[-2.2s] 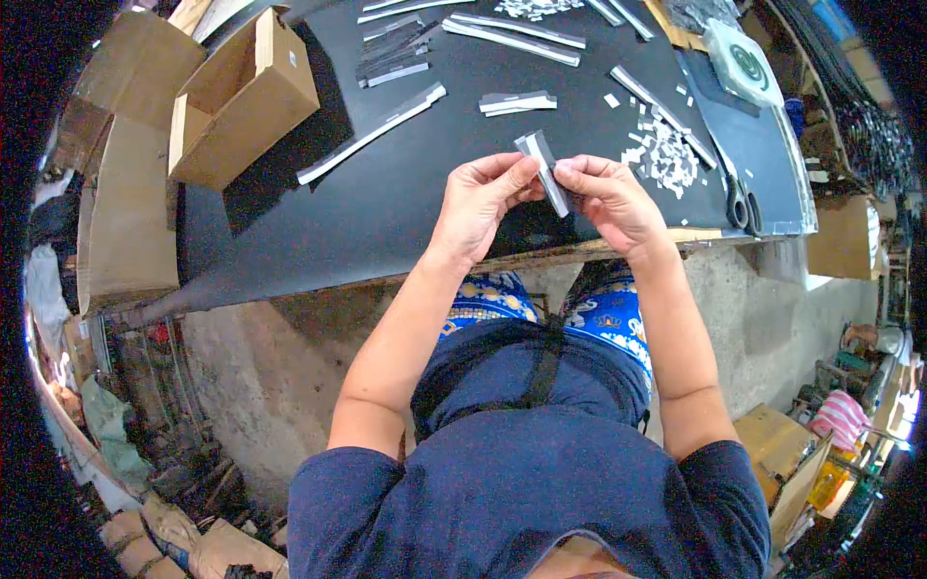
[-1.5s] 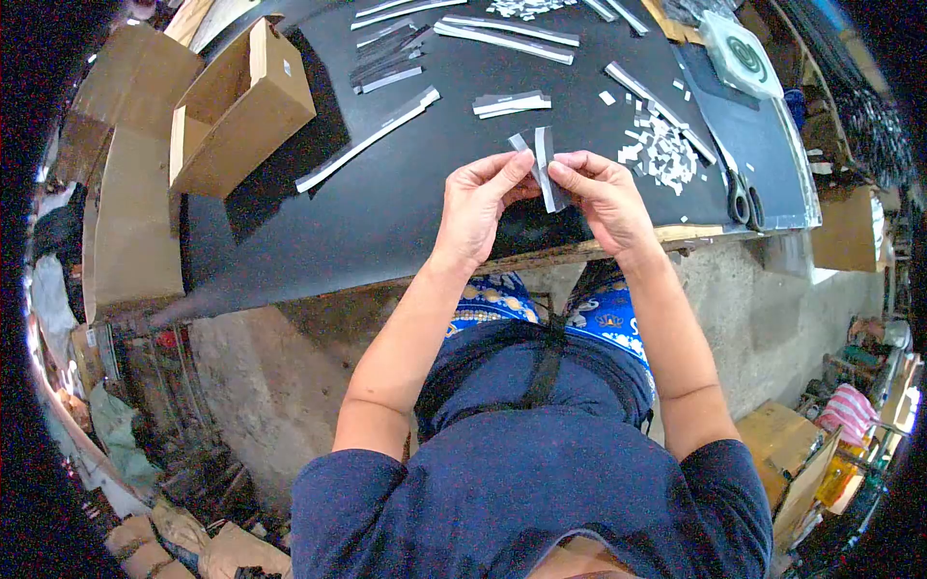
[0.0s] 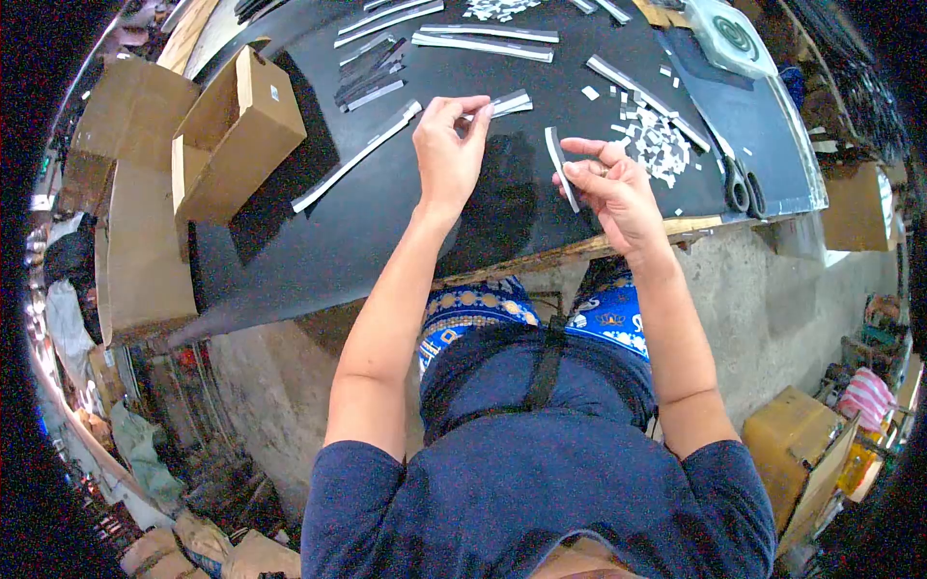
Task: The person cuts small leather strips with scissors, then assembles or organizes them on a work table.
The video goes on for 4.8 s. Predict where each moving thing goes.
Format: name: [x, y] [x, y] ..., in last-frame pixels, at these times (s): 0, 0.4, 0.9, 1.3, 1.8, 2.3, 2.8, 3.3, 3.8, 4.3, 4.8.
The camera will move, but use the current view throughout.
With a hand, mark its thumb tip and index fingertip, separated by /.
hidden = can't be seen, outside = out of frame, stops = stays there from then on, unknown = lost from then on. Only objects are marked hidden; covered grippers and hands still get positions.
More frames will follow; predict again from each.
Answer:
short black-and-white leather strip: [562, 169] [537, 191] stops
stack of short leather strips: [498, 106] [498, 105] [497, 109] [512, 120] [508, 119] [518, 119] [509, 113] [370, 93] [379, 60] [390, 47] [388, 52]
left hand: [490, 111]/[481, 97] [489, 113]/[482, 91] [488, 116]/[478, 94] [496, 129]/[504, 95] [495, 129]/[477, 72] [496, 128]/[496, 78] [490, 123]/[503, 107] [368, 97]/[370, 85] [374, 75]/[373, 62] [404, 42]/[410, 35] [402, 47]/[403, 44]
right hand: [569, 169]/[564, 148] [543, 183]/[539, 169] [557, 139]/[563, 104] [542, 131]/[555, 69] [536, 147]/[539, 69] [555, 138]/[551, 68] [544, 130]/[545, 69] [548, 118]/[539, 86] [548, 117]/[536, 92] [547, 115]/[534, 98] [550, 116]/[532, 105]

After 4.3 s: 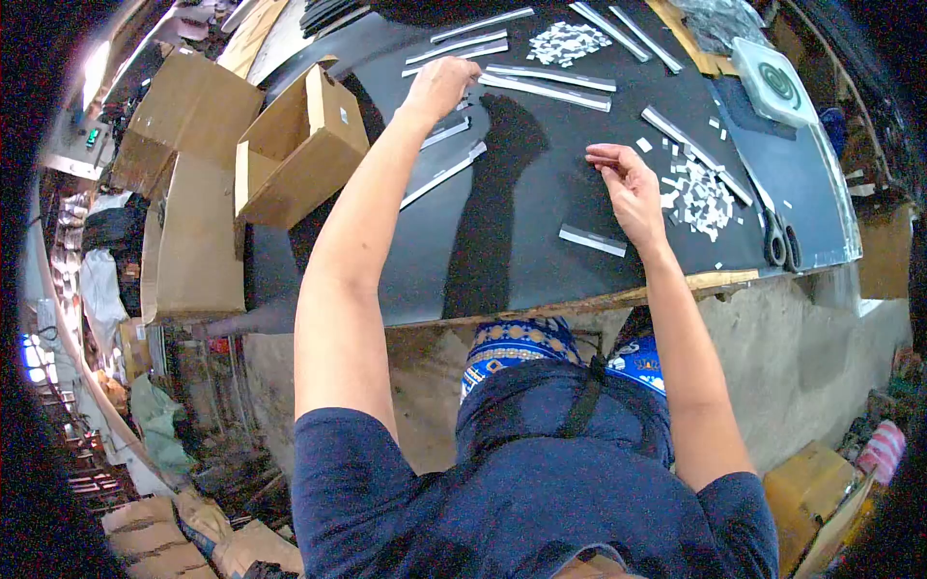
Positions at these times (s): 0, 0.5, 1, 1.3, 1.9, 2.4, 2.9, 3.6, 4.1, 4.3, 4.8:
stack of short leather strips: [458, 84] [456, 89] [450, 94] [437, 97] hidden hidden hidden hidden hidden hidden hidden
bundle of long leather strips: [423, 187] [423, 187] [423, 187] [423, 187] [422, 189] [422, 185] [481, 196] [473, 201] stops
left hand: [471, 81]/[477, 75] [469, 85]/[470, 82] [460, 95]/[467, 88] [448, 167]/[433, 155] [448, 177]/[433, 164] [449, 175]/[437, 161] [518, 185]/[519, 172] [513, 191]/[518, 176] stops
right hand: [604, 166]/[593, 149] [607, 167]/[591, 155] [606, 167]/[591, 155] [603, 167]/[590, 154] [581, 167]/[569, 153] [514, 169]/[508, 144] [603, 132]/[592, 122] unknown

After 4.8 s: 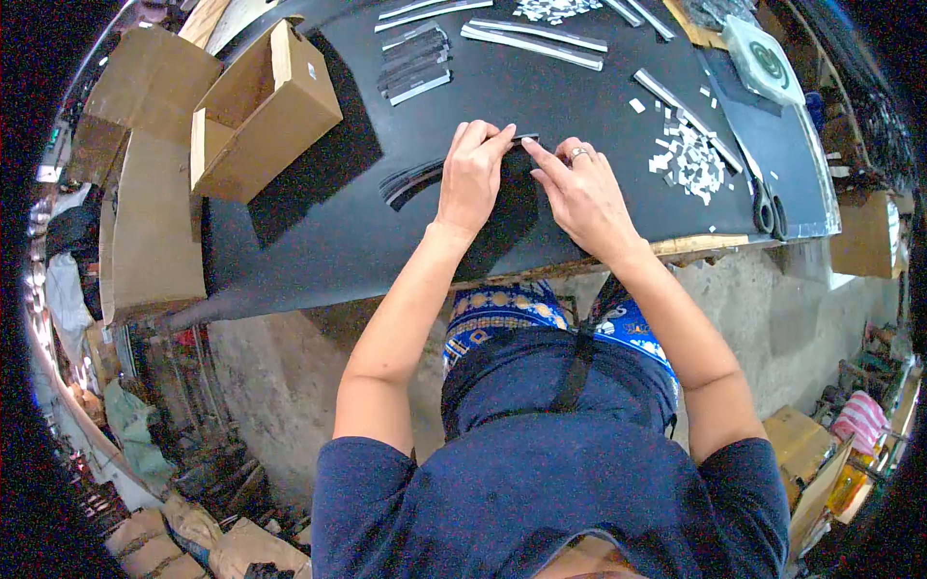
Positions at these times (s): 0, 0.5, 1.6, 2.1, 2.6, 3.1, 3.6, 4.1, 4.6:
bundle of long leather strips: [459, 159] [458, 159] [462, 156] [464, 155] [453, 150] [499, 177] [500, 176] [498, 173] [516, 165]
left hand: [504, 145]/[511, 127] [504, 146]/[511, 127] [505, 146]/[512, 127] [503, 146]/[511, 126] [483, 135]/[494, 109] [541, 161]/[544, 151] [543, 159]/[544, 148] [541, 159]/[542, 149] [512, 169]/[517, 156]
right hand: [541, 175]/[532, 146] [535, 173]/[531, 139] [536, 173]/[532, 140] [534, 150]/[533, 139] [522, 127]/[523, 123] [570, 152]/[573, 146] [577, 149]/[588, 104] [577, 147]/[575, 116] [580, 151]/[577, 148]

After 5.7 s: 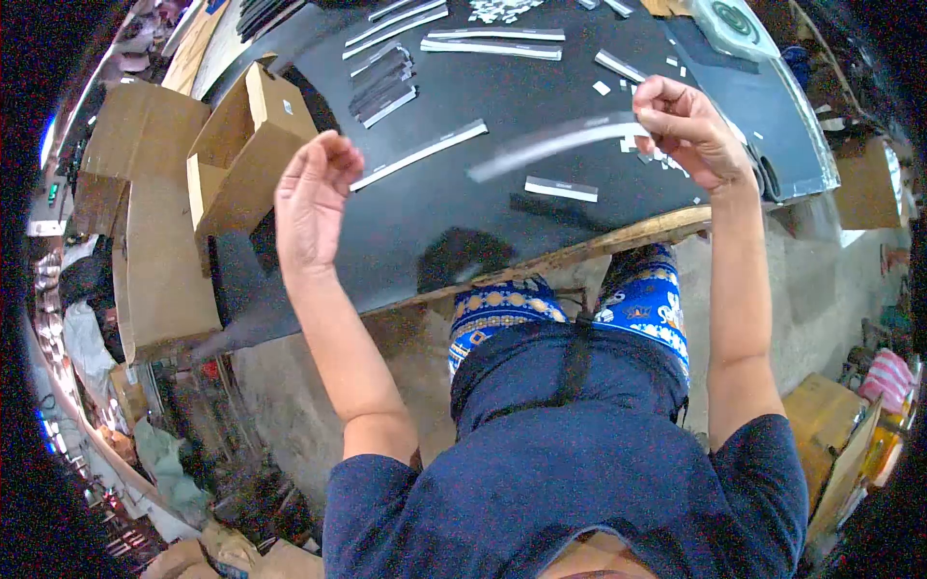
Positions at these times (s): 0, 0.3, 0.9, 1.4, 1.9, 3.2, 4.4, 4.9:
short black-and-white leather strip: [561, 190] [561, 190] [561, 190] [561, 190] [561, 190] [561, 190] [535, 189] [608, 148]
bundle of long leather strips: [559, 140] [498, 198] [501, 143] [552, 161] [471, 145] [457, 177] stops
left hand: [312, 149]/[331, 138] [530, 134]/[546, 150] [346, 133]/[385, 202] [323, 138]/[372, 127] [459, 157]/[462, 139] [473, 174]/[473, 163] stops
right hand: [648, 116]/[636, 103] [564, 149]/[556, 141] [644, 122]/[634, 109] [589, 143]/[577, 126] [531, 126]/[512, 118] [550, 126]/[538, 105] [553, 175]/[550, 172] [609, 150]/[603, 143]

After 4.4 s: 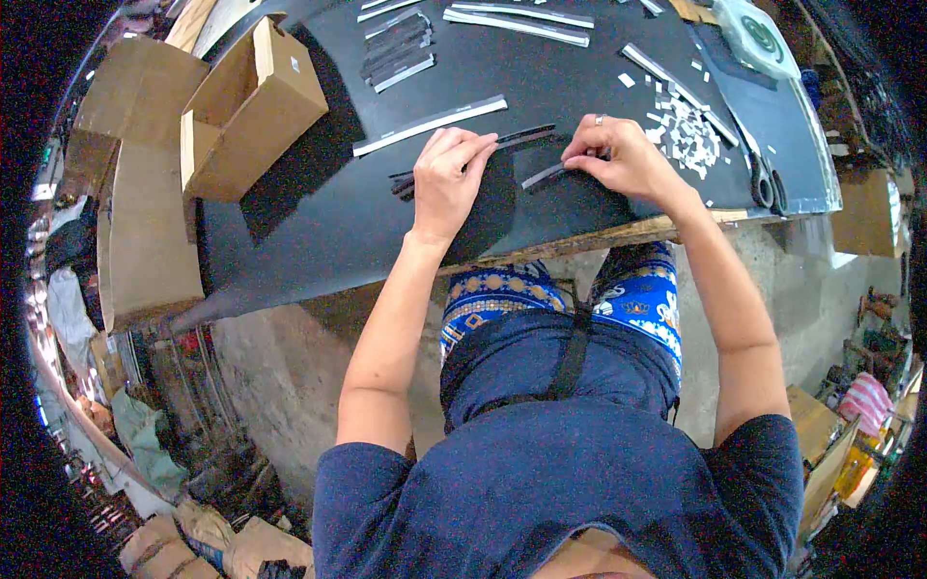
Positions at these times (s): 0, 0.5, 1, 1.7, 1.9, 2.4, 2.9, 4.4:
short black-and-white leather strip: [555, 172] [638, 138] [567, 167] [572, 165] [555, 166] [516, 144] [513, 143] [509, 138]
right hand: [574, 161]/[571, 156] [638, 142]/[633, 134] [574, 170]/[559, 159] [587, 165]/[590, 156] [576, 160]/[577, 154] [534, 143]/[538, 134] [531, 139]/[536, 134] [533, 135]/[528, 128]

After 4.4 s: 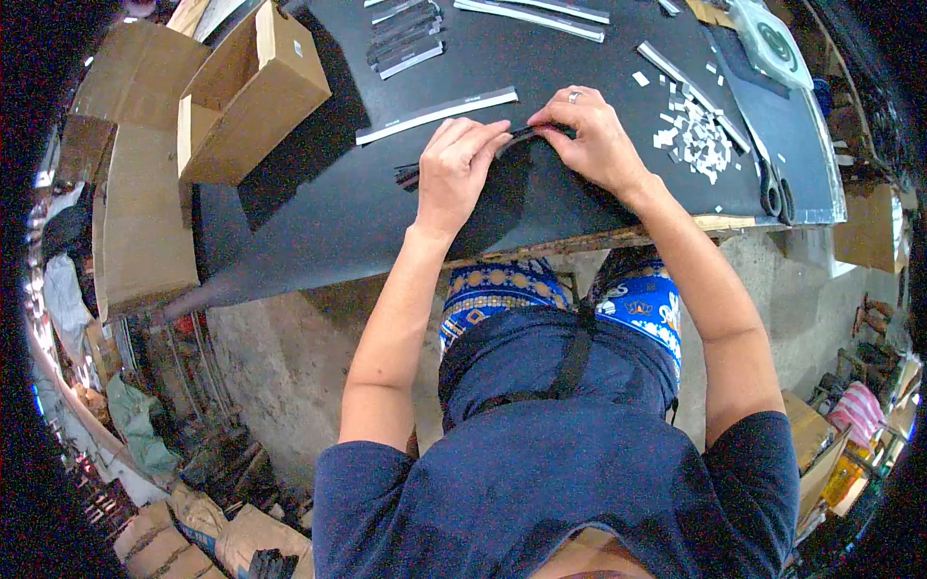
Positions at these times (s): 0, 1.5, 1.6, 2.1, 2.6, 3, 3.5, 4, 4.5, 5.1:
bundle of long leather strips: [479, 146] [485, 148] [486, 147] [502, 165] [534, 171] [563, 168] [597, 154] [600, 157] stops
black-handled scissors: [768, 174] [768, 174] [768, 174] [768, 174] [768, 174] [768, 174] [769, 173] [774, 206] [706, 214] [684, 194]
left hand: [501, 143]/[503, 127] [504, 148]/[508, 132] [504, 148]/[508, 132] [525, 159]/[522, 150] [577, 157]/[568, 154] [600, 143]/[595, 150] [637, 127]/[632, 136] [642, 133]/[637, 139] [643, 136]/[640, 144] [647, 140]/[642, 145]
right hand: [545, 130]/[540, 123] [554, 134]/[542, 127] [553, 133]/[542, 126] [568, 134]/[559, 133] [592, 145]/[581, 140] [730, 138]/[734, 114] [772, 200]/[782, 172] [777, 238]/[792, 217] [701, 247]/[706, 228] [683, 223]/[685, 215]

